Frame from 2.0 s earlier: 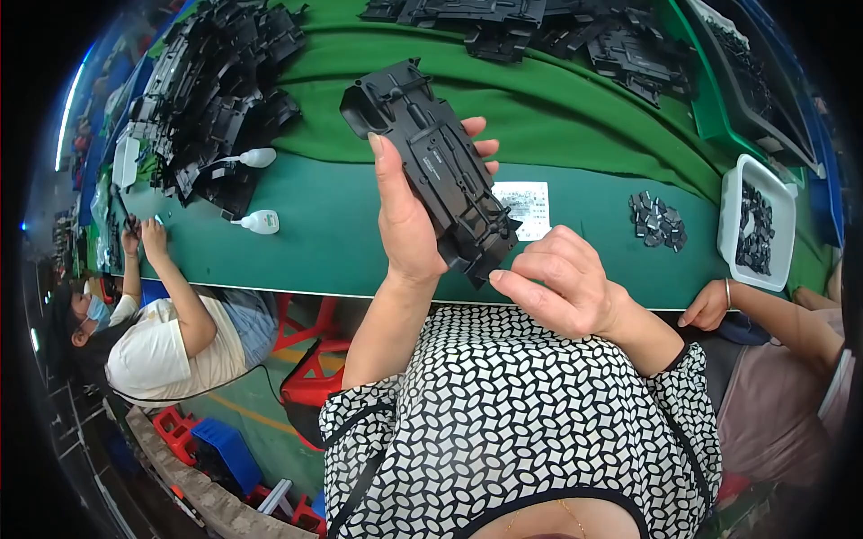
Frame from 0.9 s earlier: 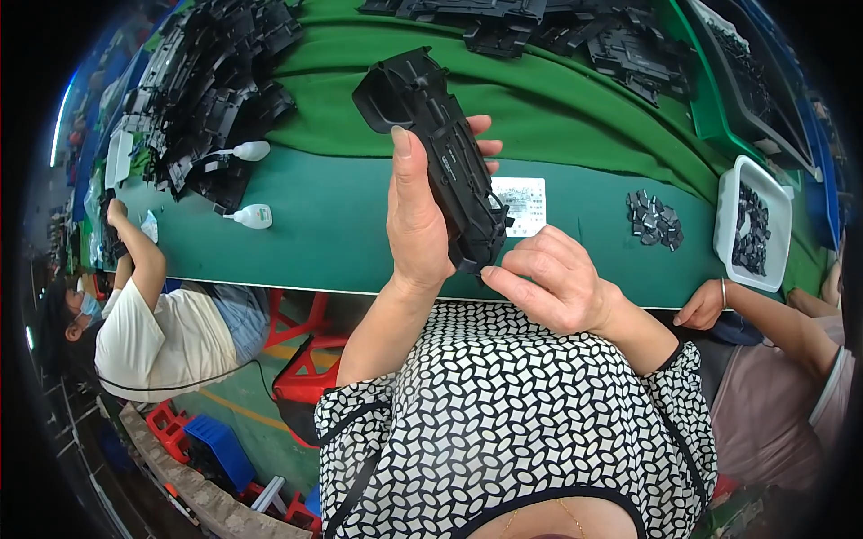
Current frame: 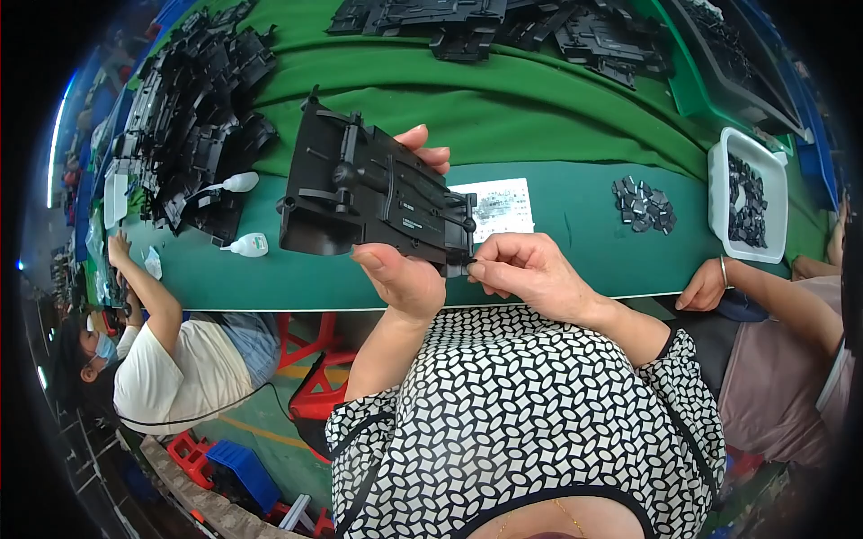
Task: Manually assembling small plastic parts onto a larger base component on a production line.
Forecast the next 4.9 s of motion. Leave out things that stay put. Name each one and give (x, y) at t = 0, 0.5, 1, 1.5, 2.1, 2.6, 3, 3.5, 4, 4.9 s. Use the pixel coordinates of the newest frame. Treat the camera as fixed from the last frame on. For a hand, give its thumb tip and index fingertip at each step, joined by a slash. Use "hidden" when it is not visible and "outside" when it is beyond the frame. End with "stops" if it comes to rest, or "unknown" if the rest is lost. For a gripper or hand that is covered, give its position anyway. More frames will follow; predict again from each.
black plastic toy car chassis: (378, 189) (237, 174) (127, 100) hidden hidden hidden hidden hidden hidden hidden
black plastic toy car chassis: (438, 11) (438, 11) (438, 11) (438, 11) outside (283, 171) (325, 221) (361, 221) (380, 223) (381, 218)
small black plastic tab: hidden hidden hidden hidden hidden hidden (652, 216) (607, 212) (507, 208) (483, 217)
left hand: (342, 263)/(387, 131) (210, 208)/(227, 127) (149, 85)/(131, 87) (314, 0)/outside outside (263, 162)/(285, 112) (298, 219)/(321, 163) (305, 210)/(366, 178) (320, 216)/(379, 179) (323, 209)/(387, 175)
right hand: (473, 273)/(473, 284) (580, 270)/(582, 268) (573, 267)/(575, 264) (571, 269)/(574, 263) (565, 272)/(570, 268) (612, 264)/(618, 258) (654, 228)/(660, 215) (616, 213)/(608, 206) (517, 210)/(518, 204) (502, 226)/(498, 220)

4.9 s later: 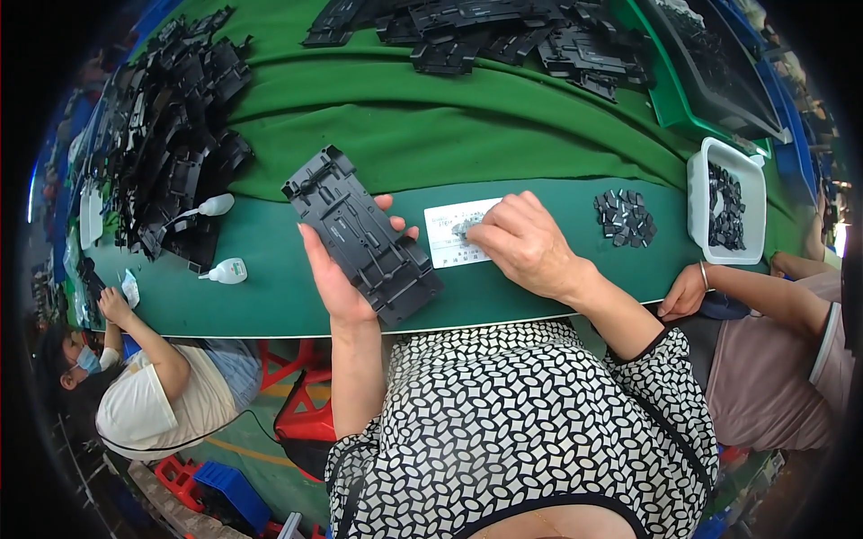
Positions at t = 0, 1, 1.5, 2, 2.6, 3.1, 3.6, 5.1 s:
black plastic toy car chassis: (361, 236) (361, 236) (363, 236) (358, 236) (368, 236) (376, 232) stops
small black plastic tab: (465, 233) (471, 225) (468, 226) (470, 223) (483, 238) (469, 288) stops
left hand: (302, 228)/(366, 192) (302, 226)/(362, 189) (304, 227)/(362, 189) (296, 232)/(360, 191) (294, 231)/(377, 184) (305, 222)/(412, 189) stops
right hand: (484, 241)/(480, 236) (487, 225)/(491, 222) (481, 227)/(486, 223) (486, 226)/(490, 223) (499, 243)/(497, 236) (502, 299)/(484, 288) stops

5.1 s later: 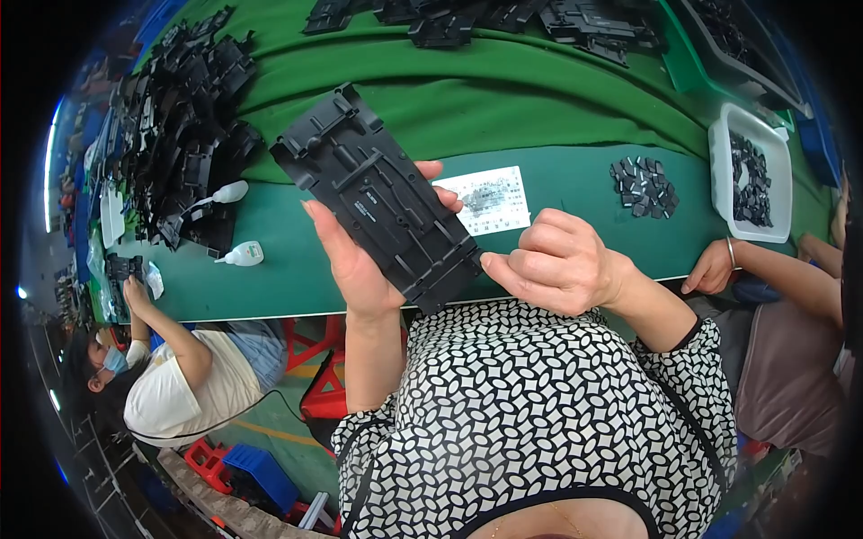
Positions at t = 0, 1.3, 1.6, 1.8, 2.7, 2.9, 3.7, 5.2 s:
black plastic toy car chassis: (380, 199) (377, 195) (375, 197) (372, 195) (347, 278) (353, 276) (343, 276) (345, 208)
small black plastic tab: (479, 259) (475, 258) (472, 260) (473, 260) (470, 237) (470, 236) (467, 233) (462, 221)
left hand: (300, 204)/(410, 161) (290, 215)/(415, 158) (283, 221)/(413, 159) (282, 225)/(405, 156) (287, 372)/(389, 203) (293, 365)/(387, 206) (288, 370)/(369, 205) (274, 253)/(322, 158)
right hand: (509, 271)/(493, 261) (507, 273)/(492, 263) (505, 276)/(494, 266) (506, 275)/(493, 265) (479, 248)/(482, 261) (480, 248)/(484, 261) (477, 243)/(479, 257) (658, 197)/(661, 190)

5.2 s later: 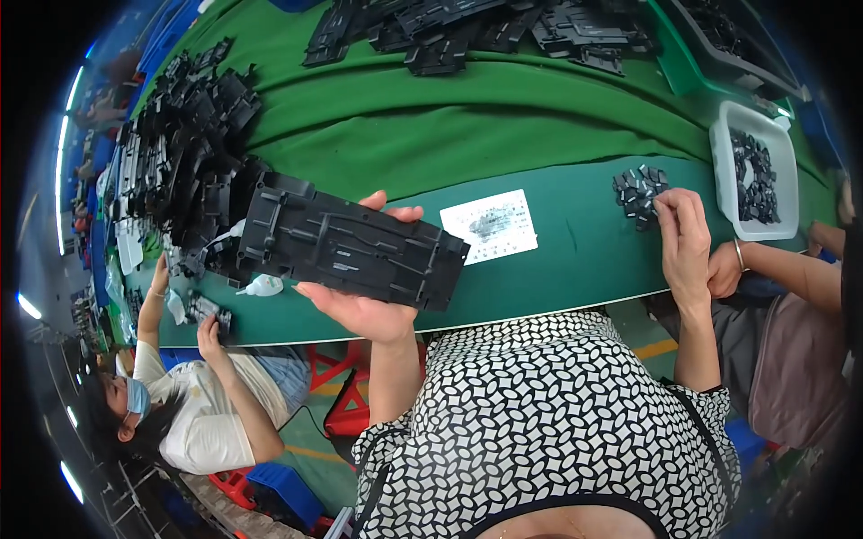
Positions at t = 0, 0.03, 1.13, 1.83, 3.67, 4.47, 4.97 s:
black plastic toy car chassis: (353, 245) (354, 244) (354, 266) (367, 263) (369, 252) stops
small black plastic tab: (465, 251) (466, 250) hidden (455, 273) stops
small black plastic tab: (654, 203) (658, 203) (599, 207) (517, 233) (490, 214) stops
left hand: (289, 291)/(327, 198) (288, 289)/(328, 198) (296, 282)/(323, 223) (312, 278)/(342, 224) (313, 270)/(351, 213) stops
right hand: (659, 206)/(661, 198) (659, 205)/(661, 197) (608, 201)/(599, 197) (525, 235)/(522, 221) (499, 214)/(503, 206) stops

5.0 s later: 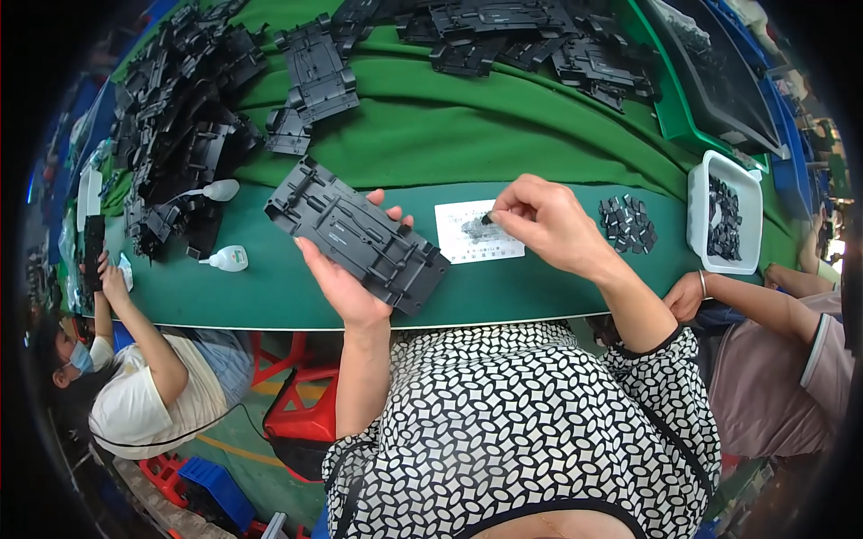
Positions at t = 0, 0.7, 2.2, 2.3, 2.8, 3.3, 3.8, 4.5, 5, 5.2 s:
black plastic toy car chassis: (357, 234) (364, 221) (355, 226) (370, 215) (407, 197) (414, 197) (404, 196) (378, 199) (380, 195) (370, 197)
small black plastic tab: (448, 264) (455, 257) (448, 254) (461, 253) (489, 249) (495, 252) (486, 248) (477, 228) (474, 221) (464, 228)
small black plastic tab: (487, 218) (499, 221) (490, 226) (500, 231) (457, 300) (461, 299) (451, 299) (447, 290) (448, 286) (439, 292)
left hand: (298, 241)/(345, 189) (291, 216)/(349, 162) (297, 221)/(347, 170) (309, 204)/(371, 159) (345, 182)/(426, 149) (352, 181)/(435, 150) (344, 185)/(427, 150) (344, 258)/(394, 154) (352, 251)/(395, 153) (324, 221)/(385, 151)
right hand: (501, 218)/(502, 213) (516, 221)/(517, 219) (503, 227)/(508, 227) (512, 231)/(513, 228) (482, 301)/(467, 293) (488, 302)/(470, 290) (484, 303)/(465, 292) (460, 293)/(462, 306) (461, 289)/(461, 298) (514, 274)/(515, 276)

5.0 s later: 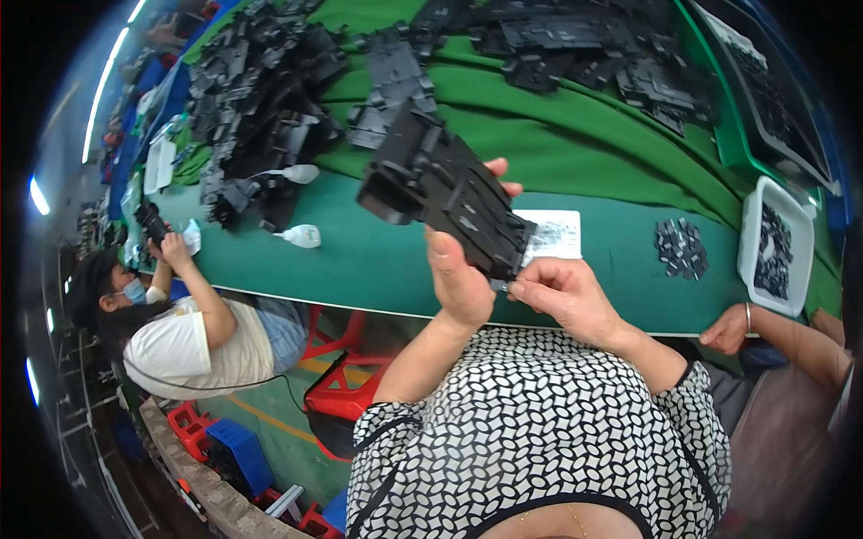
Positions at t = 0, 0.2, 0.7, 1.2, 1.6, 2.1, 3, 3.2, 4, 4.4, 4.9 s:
black plastic toy car chassis: (452, 195) (442, 197) (217, 39) hidden hidden hidden hidden hidden hidden hidden hidden
black plastic toy car chassis: (398, 69) (398, 69) (398, 69) (398, 69) (395, 79) (405, 62) (441, 178) (454, 175) (445, 218) stops
left hand: (423, 240)/(467, 160) (401, 212)/(458, 157) (231, 59)/(204, 42) (306, 26)/(294, 28) (383, 69)/(350, 64) (385, 62)/(384, 61) (415, 185)/(429, 163) (417, 189)/(441, 153) (369, 207)/(427, 166) (378, 204)/(439, 169) (374, 205)/(439, 170)
right hand: (516, 290)/(515, 299) (567, 283)/(568, 286) (611, 294)/(615, 291) (609, 293)/(613, 291) (607, 295)/(612, 292) (609, 294)/(612, 292) (514, 288)/(520, 251) (518, 273)/(526, 256) (673, 274)/(679, 267) (667, 275)/(675, 261) (675, 269)/(677, 264)

